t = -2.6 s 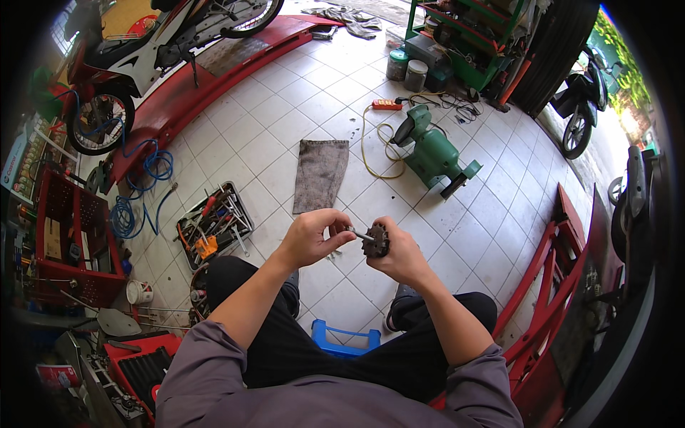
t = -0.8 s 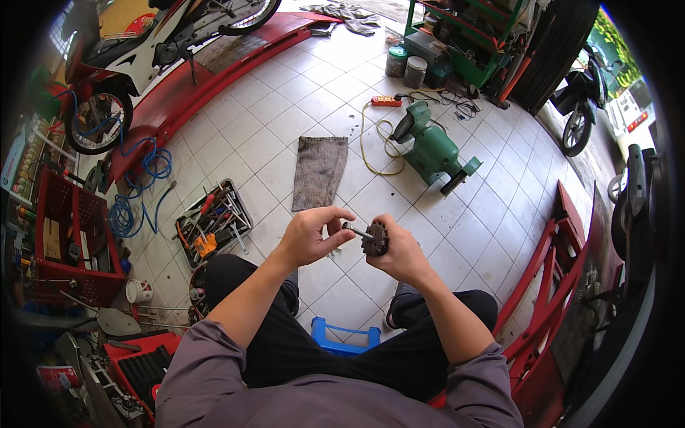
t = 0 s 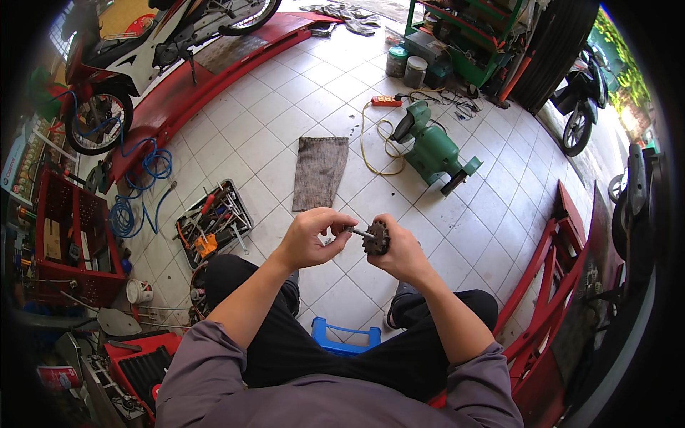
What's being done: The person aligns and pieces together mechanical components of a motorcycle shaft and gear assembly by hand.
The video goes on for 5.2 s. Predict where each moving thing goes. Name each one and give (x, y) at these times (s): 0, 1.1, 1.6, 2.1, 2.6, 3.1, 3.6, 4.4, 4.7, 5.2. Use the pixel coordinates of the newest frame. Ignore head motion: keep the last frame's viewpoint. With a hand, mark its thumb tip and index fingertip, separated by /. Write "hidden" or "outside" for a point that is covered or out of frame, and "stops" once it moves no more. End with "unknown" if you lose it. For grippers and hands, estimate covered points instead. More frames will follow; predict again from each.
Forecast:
metal gear and shaft assembly: (375, 238) (374, 236) (375, 236) (375, 236) (367, 242) (368, 240) (394, 239) (364, 232) stops
left hand: (351, 236)/(352, 224) (341, 229)/(341, 220) (346, 226)/(344, 221) (350, 232)/(350, 221) (350, 231)/(354, 218) (350, 234)/(351, 205) (377, 277)/(382, 218) (352, 230)/(348, 206) (352, 232)/(348, 206) (359, 235)/(353, 213)
right hand: (370, 254)/(377, 227) (370, 252)/(377, 225) (371, 252)/(378, 225) (371, 253)/(378, 226) (358, 261)/(364, 233) (353, 259)/(361, 231) (373, 247)/(391, 219) (379, 229)/(374, 215) unknown

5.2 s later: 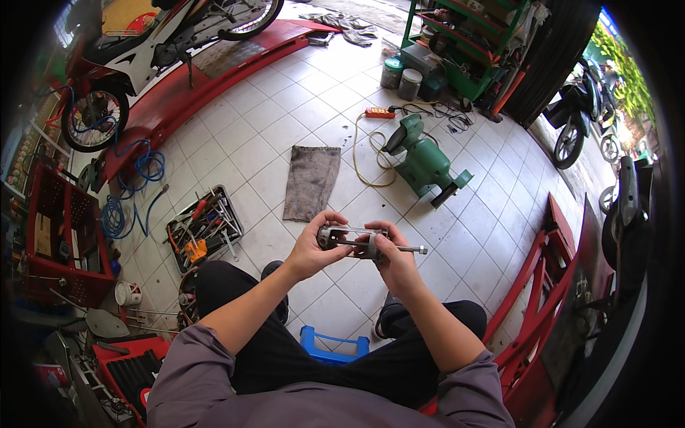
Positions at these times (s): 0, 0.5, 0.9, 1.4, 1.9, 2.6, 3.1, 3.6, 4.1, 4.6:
metal gear and shaft assembly: (356, 242) (356, 242) (351, 229) (342, 239) (346, 221) (334, 210) (349, 204) (341, 214) (360, 233) (365, 273)
left hand: (350, 246)/(345, 223) (348, 248)/(340, 227) (339, 234)/(328, 219) (331, 243)/(329, 227) (338, 266)/(338, 196) (346, 233)/(341, 208) (324, 217)/(333, 216) (345, 228)/(363, 232) (362, 254)/(354, 240) (375, 288)/(375, 261)
right hand: (375, 236)/(368, 225) (388, 229)/(371, 221) (423, 203)/(407, 219) (368, 261)/(374, 255) (351, 253)/(353, 265) (360, 241)/(354, 252) (372, 231)/(374, 237) (366, 238)/(366, 244) (379, 243)/(386, 249) (369, 264)/(386, 268)

